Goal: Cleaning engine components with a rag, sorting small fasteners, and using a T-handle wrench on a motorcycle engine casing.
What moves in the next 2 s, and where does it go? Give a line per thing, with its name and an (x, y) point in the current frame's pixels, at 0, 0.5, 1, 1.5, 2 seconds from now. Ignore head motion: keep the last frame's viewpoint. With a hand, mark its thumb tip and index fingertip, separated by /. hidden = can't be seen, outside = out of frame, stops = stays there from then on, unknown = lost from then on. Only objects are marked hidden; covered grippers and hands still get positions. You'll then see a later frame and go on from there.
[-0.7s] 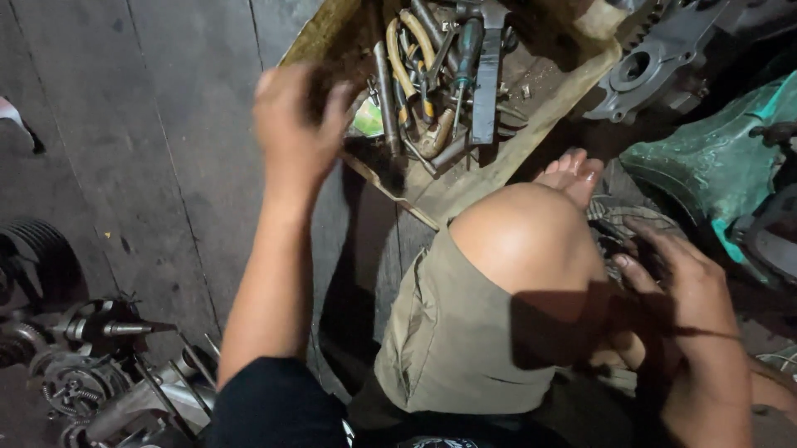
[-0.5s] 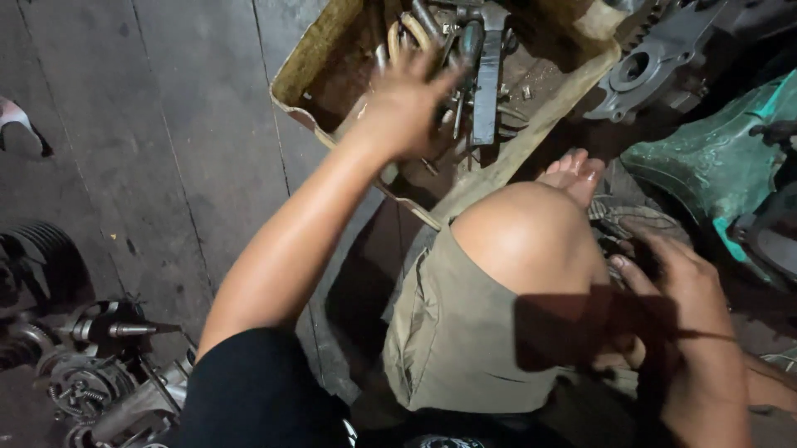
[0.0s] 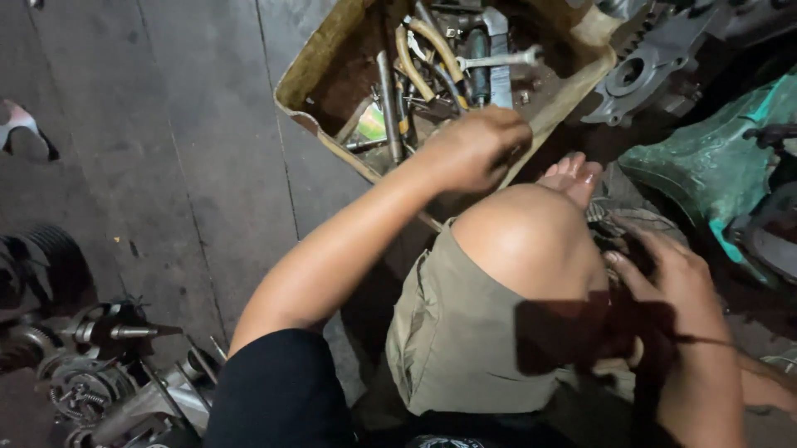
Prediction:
silver open-end wrench: (498, 60) (507, 36) stops
left hand: (501, 164)/(525, 136) (360, 107)/(352, 91) (363, 72)/(352, 73) (495, 94)/(496, 92) (693, 313)/(696, 298)
right hand: (618, 267)/(624, 227) (621, 275)/(623, 233) (621, 281)/(631, 245) (670, 308)/(686, 268) (763, 320)/(741, 321)

